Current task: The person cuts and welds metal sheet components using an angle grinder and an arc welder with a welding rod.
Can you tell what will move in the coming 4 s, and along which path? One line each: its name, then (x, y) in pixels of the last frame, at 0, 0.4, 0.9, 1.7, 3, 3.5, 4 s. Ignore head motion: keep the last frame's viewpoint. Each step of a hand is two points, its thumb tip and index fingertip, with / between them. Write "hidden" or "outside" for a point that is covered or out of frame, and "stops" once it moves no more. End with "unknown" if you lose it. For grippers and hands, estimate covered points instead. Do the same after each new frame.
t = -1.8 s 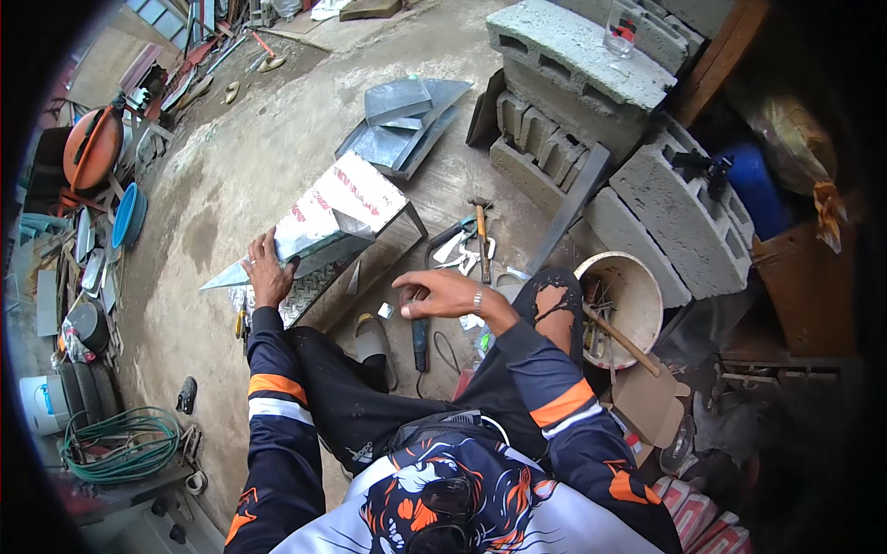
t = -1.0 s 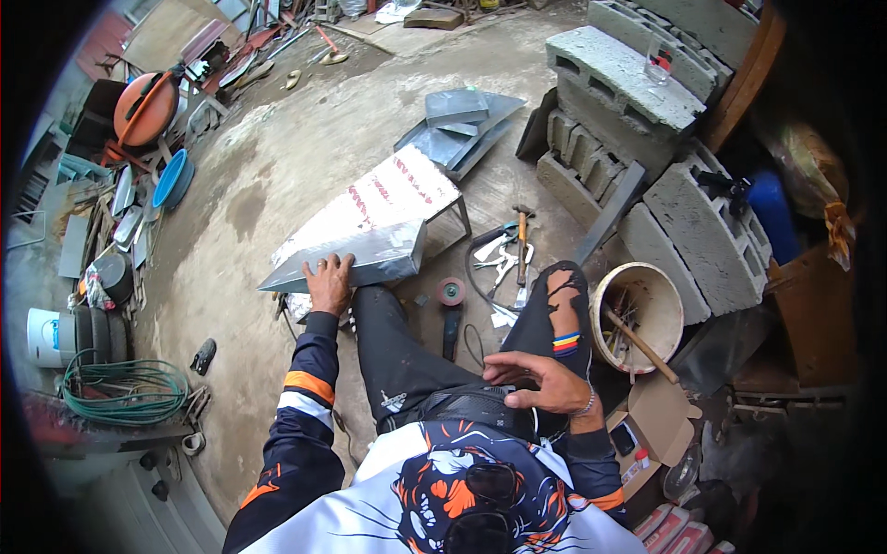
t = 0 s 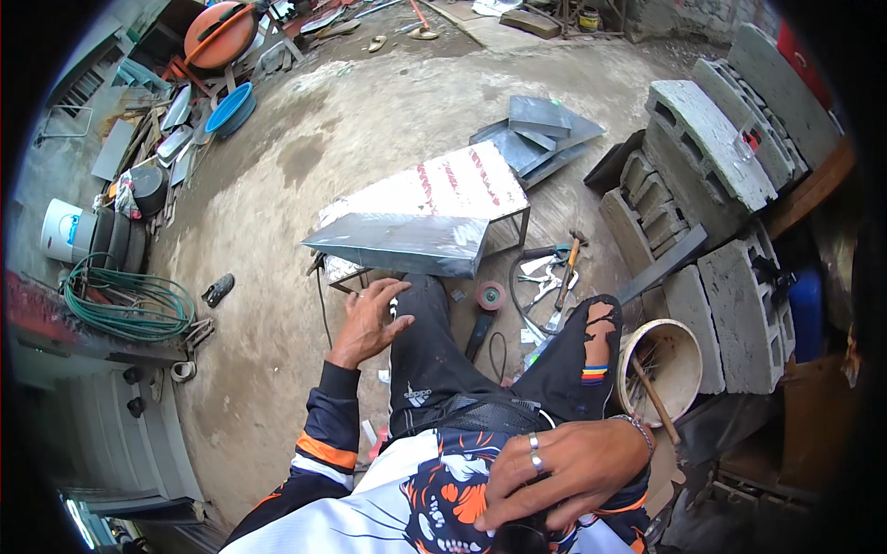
left hand: (411, 321)/(407, 286) (465, 291)/(463, 253) (477, 296)/(476, 261) (482, 369)/(496, 351) outside (198, 508)/(179, 516) (359, 282)/(367, 215)
right hand: (545, 525)/(478, 515) (564, 536)/(519, 543) (627, 541)/(612, 523) (552, 356)/(515, 367) outside/(670, 531) unknown

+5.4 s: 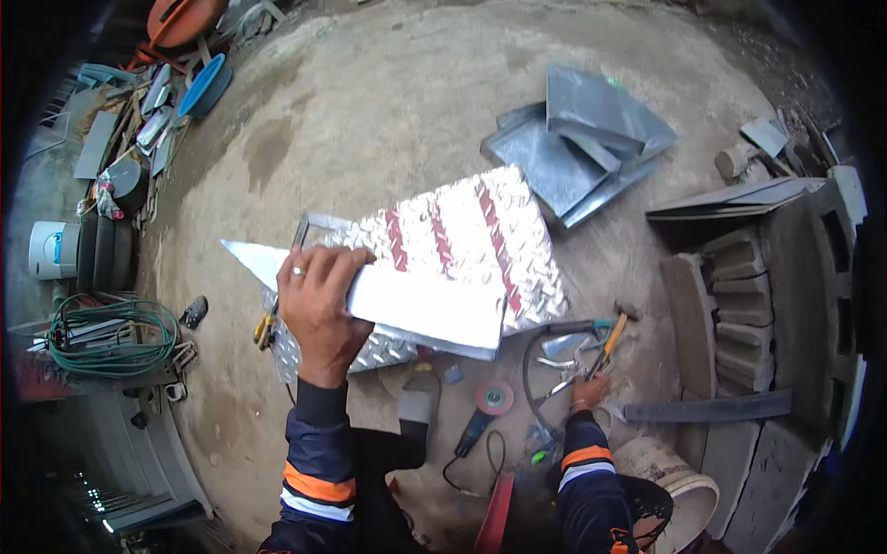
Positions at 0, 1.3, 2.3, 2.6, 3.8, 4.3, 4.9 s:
tapered folded sheet metal piece: (388, 299) (409, 310) (405, 311) (401, 311) (386, 313) stops
green welding electrode holder: (579, 327) (579, 327) (609, 338) (610, 371) (609, 408) stops
hammer with orange handle: (613, 339) (658, 329) (666, 337) stops
left hand: (374, 283)/(369, 261) (368, 290)/(376, 259) (364, 302)/(373, 268) (375, 295)/(382, 259) (380, 283)/(381, 249) (379, 284)/(379, 248) (368, 273)/(379, 246)
right hand: (581, 379)/(602, 374) (653, 370)/(665, 359) (578, 320)/(580, 322) (609, 357)/(609, 358) (605, 394)/(608, 367) (602, 392)/(606, 367) (596, 394)/(603, 367)

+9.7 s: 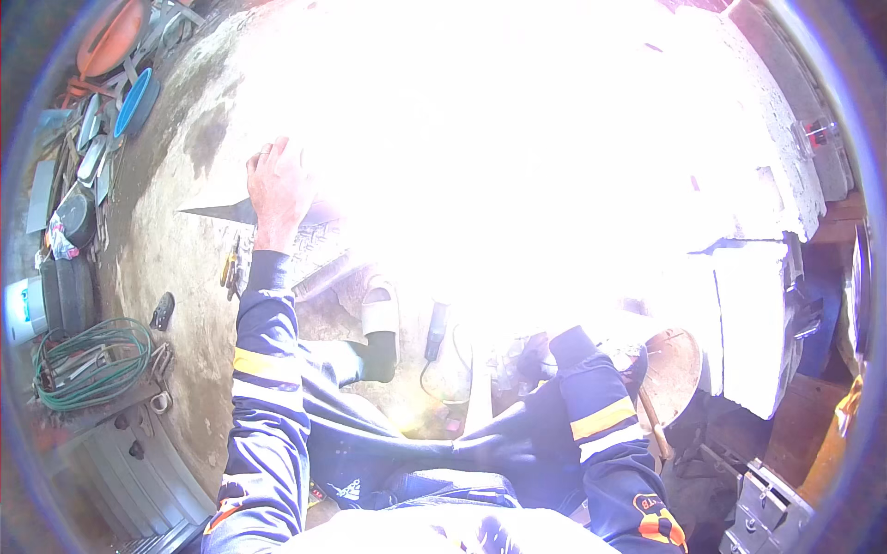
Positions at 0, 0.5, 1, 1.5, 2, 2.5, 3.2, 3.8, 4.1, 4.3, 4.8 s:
tapered folded sheet metal piece: (324, 180) (326, 177) (344, 168) (328, 177) (330, 177) (329, 178) (326, 177) (329, 168) (320, 171) stops
green welding electrode holder: (518, 204) (515, 205) (536, 201) (522, 210) (521, 213) (523, 214) (525, 195) (536, 224) (523, 245) (511, 249) (487, 238)
left hand: (300, 168)/(304, 140) (303, 169)/(306, 141) (331, 155)/(338, 127) (302, 170)/(306, 141) (302, 164)/(305, 140) (301, 162)/(303, 138) (299, 158)/(307, 140) (321, 155)/(328, 135) (318, 169)/(322, 146) stops
right hand: (519, 223)/(511, 222) (519, 224)/(511, 225) (542, 232)/(540, 228) (528, 222)/(520, 231) (529, 224)/(519, 236) (529, 224)/(514, 235) (532, 216)/(518, 225) (541, 263)/(530, 243) (520, 285)/(532, 238) (508, 287)/(523, 241) (486, 277)/(504, 228)

